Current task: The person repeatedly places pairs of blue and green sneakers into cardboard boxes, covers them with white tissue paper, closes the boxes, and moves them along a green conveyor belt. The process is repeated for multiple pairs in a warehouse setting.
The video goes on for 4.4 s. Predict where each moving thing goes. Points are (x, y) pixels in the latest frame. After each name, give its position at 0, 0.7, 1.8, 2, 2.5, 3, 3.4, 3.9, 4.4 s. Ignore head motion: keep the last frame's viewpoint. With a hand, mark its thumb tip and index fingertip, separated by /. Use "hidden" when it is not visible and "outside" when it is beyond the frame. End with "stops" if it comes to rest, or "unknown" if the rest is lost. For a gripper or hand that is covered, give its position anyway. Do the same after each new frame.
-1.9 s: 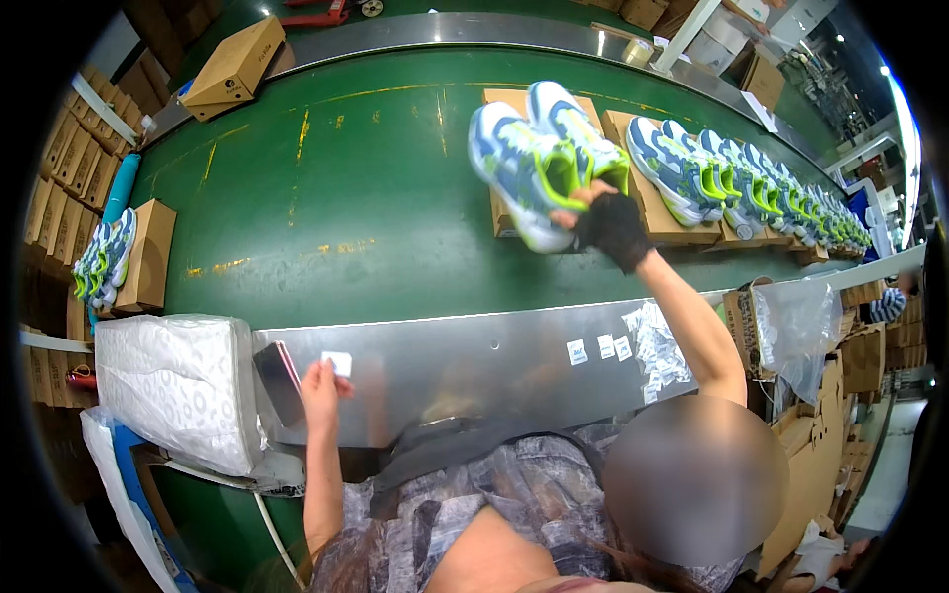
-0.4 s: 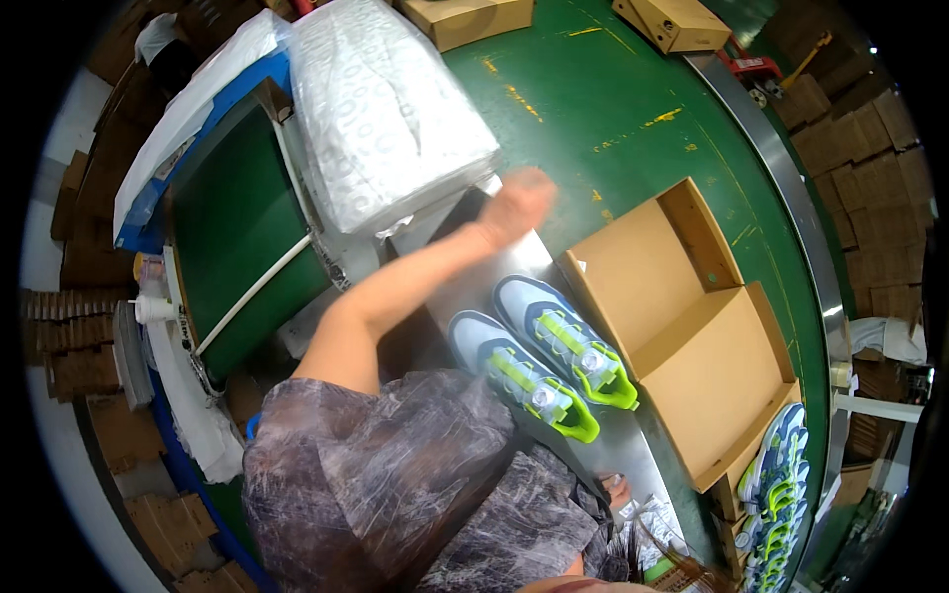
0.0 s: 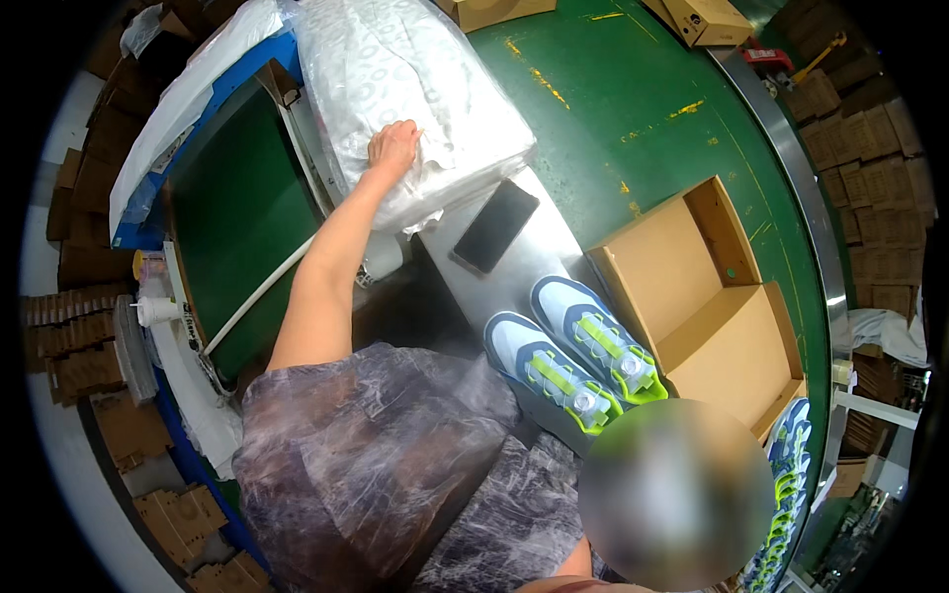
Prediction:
blue and green sneaker: (552, 378) (552, 378) (545, 365) (557, 355) (724, 262) hidden hidden hidden hidden
blue and green sneaker: (596, 341) (596, 341) (596, 341) (596, 341) (596, 341) (596, 341) (605, 332) (649, 301) (664, 249)
cardboard shoe box: (697, 311) (697, 311) (697, 311) (697, 311) (697, 311) (697, 311) (697, 311) (697, 311) (676, 283)
white tissue paper sheet: (408, 104) (664, 185) (711, 326) (720, 302) (736, 282) (740, 262) (718, 273) (734, 283) (734, 283)
left hand: (422, 135)/(413, 135) (772, 252)/(765, 251) (630, 187)/(627, 185) (637, 166)/(634, 162) (660, 120)/(653, 119) (667, 223)/(671, 212) (647, 275)/(650, 255) (613, 309)/(650, 269) (675, 246)/(651, 248)
right hand: (637, 431)/(656, 437) (698, 310)/(726, 294) (567, 419)/(599, 401) (592, 393)/(616, 380) (739, 294)/(727, 300) (663, 282)/(686, 278) (632, 373)/(665, 369) (670, 335)/(697, 317) (667, 351)/(656, 348)

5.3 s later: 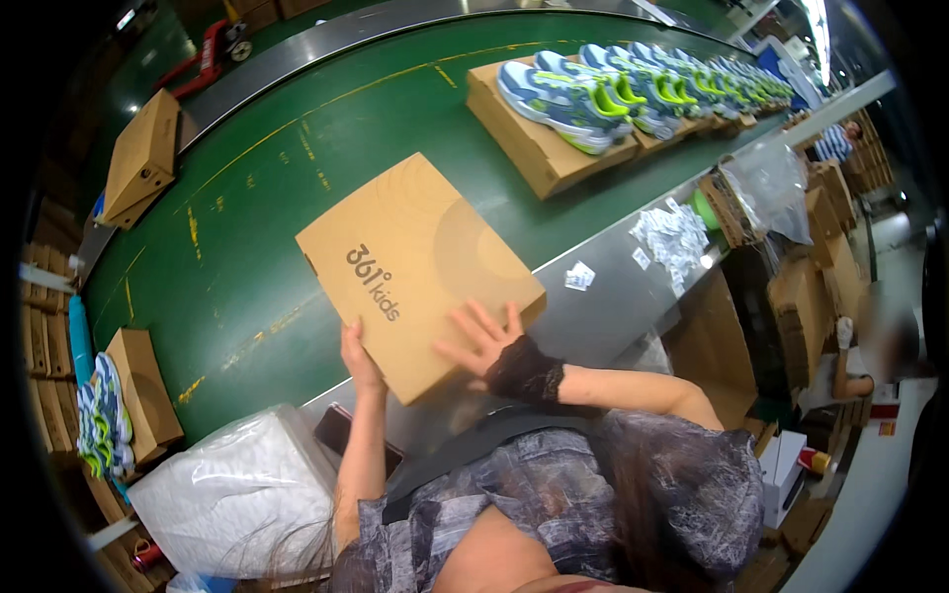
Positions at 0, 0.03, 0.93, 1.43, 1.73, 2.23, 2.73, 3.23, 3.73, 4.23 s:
cardboard shoe box: (418, 274) (432, 275) (468, 292) outside outside outside hidden hidden hidden hidden
blue and green sneaker: (559, 108) (559, 108) (559, 108) (559, 108) (557, 115) (505, 311) (513, 384) stops
blue and green sneaker: (590, 86) (590, 86) (590, 86) (590, 86) (596, 91) (514, 243) (497, 333) stops
cardboard shoe box: (541, 145) (541, 145) (541, 145) (541, 145) (541, 145) (541, 145) (543, 122) (519, 167) (454, 231) (439, 246)
small white desiccant packet: (580, 277) (580, 277) (575, 279) (649, 273) (649, 273) (649, 273) (649, 273) (591, 254) (512, 230) (369, 296)
left hand: (356, 321)/(367, 303) (369, 325)/(377, 306) (320, 370)/(335, 343) outside (322, 583)/(324, 557) (451, 299)/(422, 275) (535, 280)/(511, 297) (467, 263)/(408, 250) (318, 376)/(312, 370) (267, 520)/(266, 525)
right hand: (477, 380)/(437, 348) (474, 391)/(433, 360) (570, 288)/(568, 276) (625, 175)/(627, 152) (592, 136)/(587, 110) (589, 323)/(581, 294) (553, 181)/(541, 150) (605, 202)/(604, 187) (502, 209)/(486, 180) (440, 335)/(421, 300)

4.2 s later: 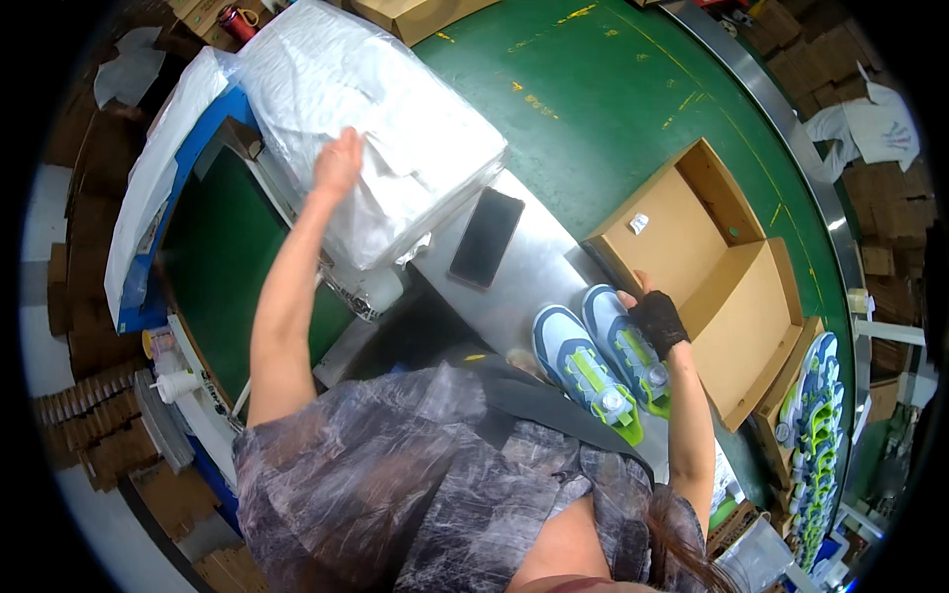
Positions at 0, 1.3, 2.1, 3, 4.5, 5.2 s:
blue and green sneaker: (626, 350) (626, 350) (626, 350) (626, 350) (655, 229) hidden
cardboard shoe box: (704, 282) (772, 309) (772, 309) (772, 309) (731, 238) (717, 225)
white tissue paper sheet: (371, 133) (739, 267) (716, 290) (748, 235) (701, 253) hidden
left hand: (362, 140)/(352, 140) (602, 117)/(578, 136) (591, 165)/(588, 160) (655, 245)/(672, 231) (676, 228)/(648, 223) (639, 161)/(632, 178)
right hand: (620, 298)/(639, 273) (754, 454)/(741, 459) (601, 433)/(614, 425) (647, 235)/(645, 230) (676, 333)/(670, 330) (669, 296)/(683, 264)

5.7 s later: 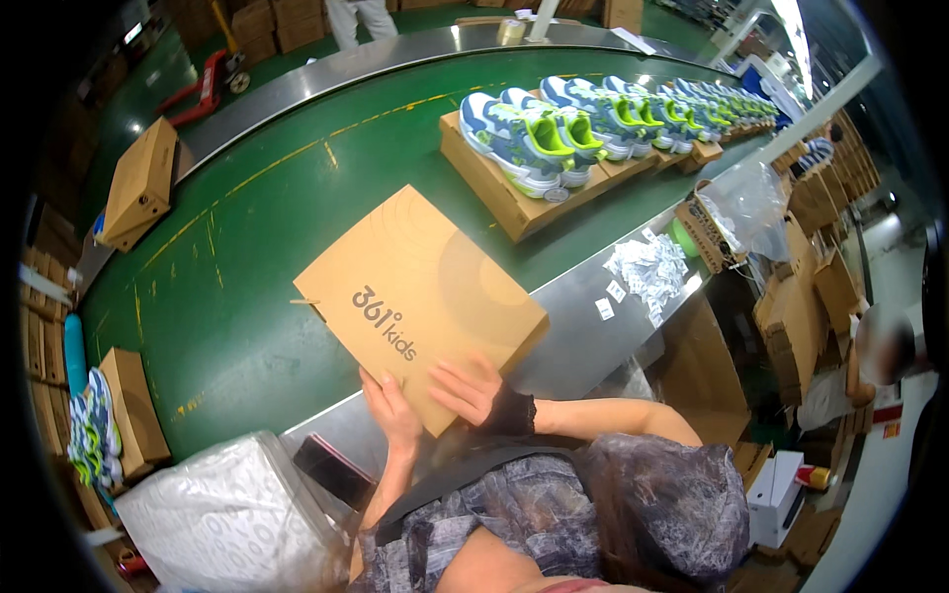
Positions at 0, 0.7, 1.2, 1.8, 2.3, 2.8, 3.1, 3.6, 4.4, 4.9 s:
cardboard shoe box: (420, 304) (387, 318) outside outside hidden hidden hidden hidden hidden hidden
blue and green sneaker: (513, 145) (513, 145) (515, 168) (512, 388) (520, 393) stops
blue and green sneaker: (552, 129) (552, 129) (536, 122) (495, 331) (501, 342) stops
cardboard shoe box: (507, 190) (507, 190) (507, 190) (507, 190) (553, 157) (511, 189) (341, 355) stops
white tissue paper sheet: hidden hidden (249, 537) (249, 537) (249, 537) (249, 537) (249, 537) (242, 534) (271, 386) (421, 264)
small white desiccant packet: (605, 308) (605, 308) (605, 308) (605, 308) (605, 308) (605, 308) (598, 320) (445, 287) hidden hidden
left hand: (385, 374)/(372, 355) (307, 392)/(321, 367) outside (415, 418)/(410, 421) (508, 311)/(494, 324) (459, 315)/(437, 313) (404, 346)/(393, 346) (276, 523)/(266, 531) (360, 247)/(346, 232) (308, 345)/(269, 322)
right hand: (460, 415)/(435, 385) (549, 185)/(554, 145) (544, 179)/(553, 153) (592, 364)/(577, 346) (532, 230)/(522, 206) (591, 198)/(589, 180) (600, 313)/(604, 300) (465, 292)/(444, 254) (390, 282)/(388, 251) (633, 186)/(626, 190)

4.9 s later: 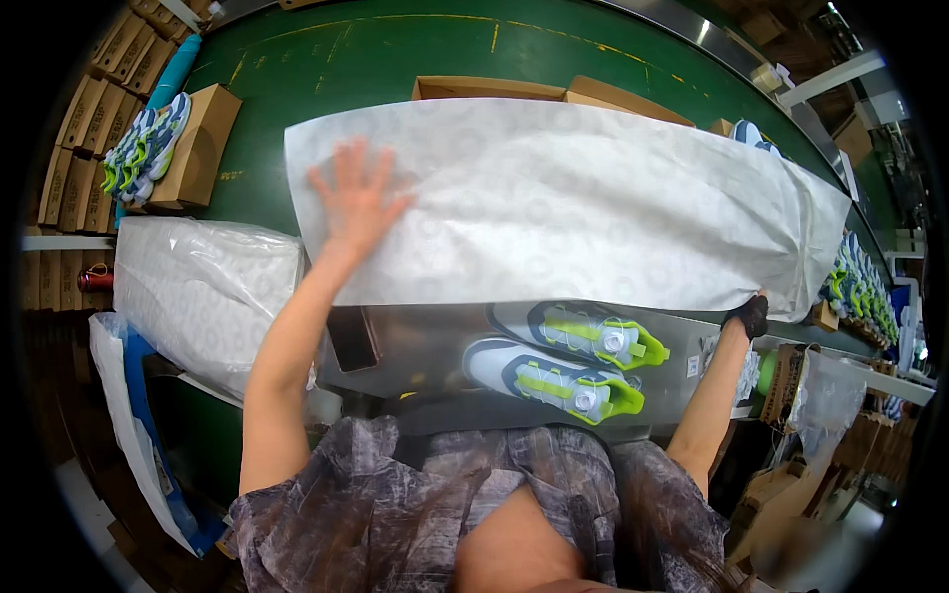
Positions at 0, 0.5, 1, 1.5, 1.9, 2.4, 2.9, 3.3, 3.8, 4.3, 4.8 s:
blue and green sneaker: (553, 381) (550, 380) (622, 165) (565, 109) hidden hidden hidden hidden hidden hidden hidden
blue and green sneaker: (581, 334) (581, 334) (581, 334) (581, 334) (581, 334) (581, 334) (543, 330) (412, 139) hidden hidden hidden
cardboard shoe box: (556, 92) (556, 92) (556, 92) (556, 92) (556, 92) (556, 92) (556, 92) (556, 92) (462, 130) (450, 150) (233, 234)
white tissue paper sheet: (564, 205) (590, 216) (493, 159) (455, 152) (434, 141) (486, 157) (478, 166) (478, 166) (478, 166) hidden hidden
left hand: (405, 197)/(384, 152) (390, 199)/(388, 195) (325, 149)/(324, 147) (295, 149)/(297, 154) (377, 128)/(398, 126) (445, 195)/(428, 157) (489, 343)/(509, 277) (386, 124)/(398, 134) (338, 169)/(354, 167) (366, 148)/(401, 153) (182, 322)/(186, 294)
right hand: (765, 289)/(756, 286) (579, 416)/(599, 378) (676, 231)/(664, 202) (624, 139)/(600, 143) (427, 190)/(430, 184) (706, 295)/(711, 291) (622, 335)/(592, 330) (559, 278)/(553, 268) (538, 239)/(545, 210) (513, 210)/(486, 176) (676, 227)/(698, 188)

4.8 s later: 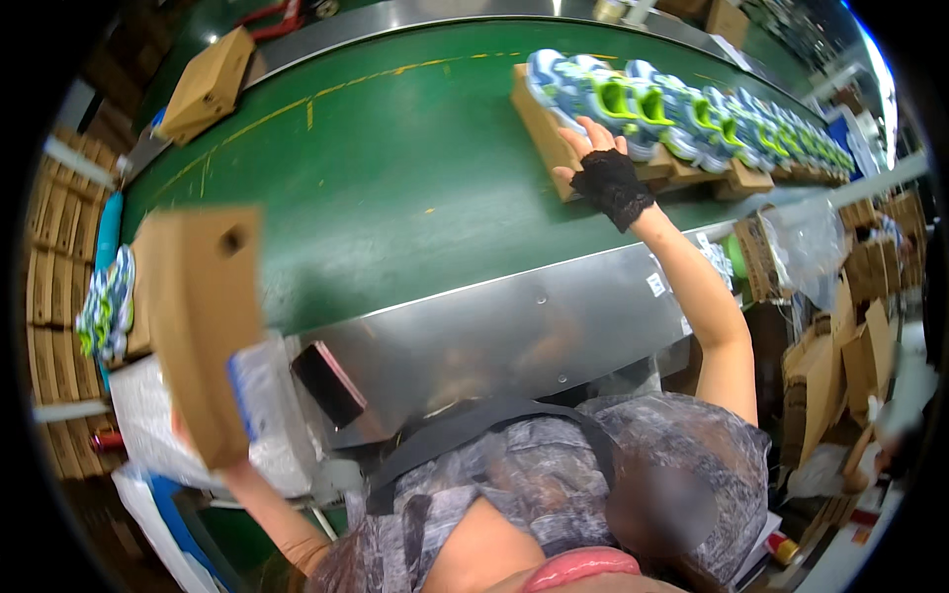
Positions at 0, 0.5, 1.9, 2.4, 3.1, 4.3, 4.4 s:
cardboard shoe box: (205, 334) (251, 554) hidden hidden hidden hidden hidden
blue and green sneaker: (581, 101) (572, 110) (510, 364) stops
blue and green sneaker: (623, 96) (619, 102) (516, 306) stops
cardboard shoe box: (552, 141) (552, 141) (565, 179) (555, 189) (522, 189) (562, 225) (562, 225)
white tissue paper sheet: (204, 401) (204, 401) (204, 401) (204, 401) (219, 378) (444, 171) (480, 184)
small white desiccant packet: (655, 285) (655, 285) (655, 285) (640, 297) (412, 229) hidden hidden
left hand: (184, 419)/(181, 395) (226, 514)/(237, 494) (472, 264)/(456, 259) (457, 267)/(450, 261) (239, 396)/(231, 398) (473, 204)/(453, 155) (428, 240)/(417, 199)
right hand: (562, 174)/(562, 132) (592, 139)/(601, 115) (642, 232)/(635, 224) (635, 303)/(640, 305) (463, 283)/(452, 273) (620, 145)/(630, 143) (675, 165)/(674, 162)

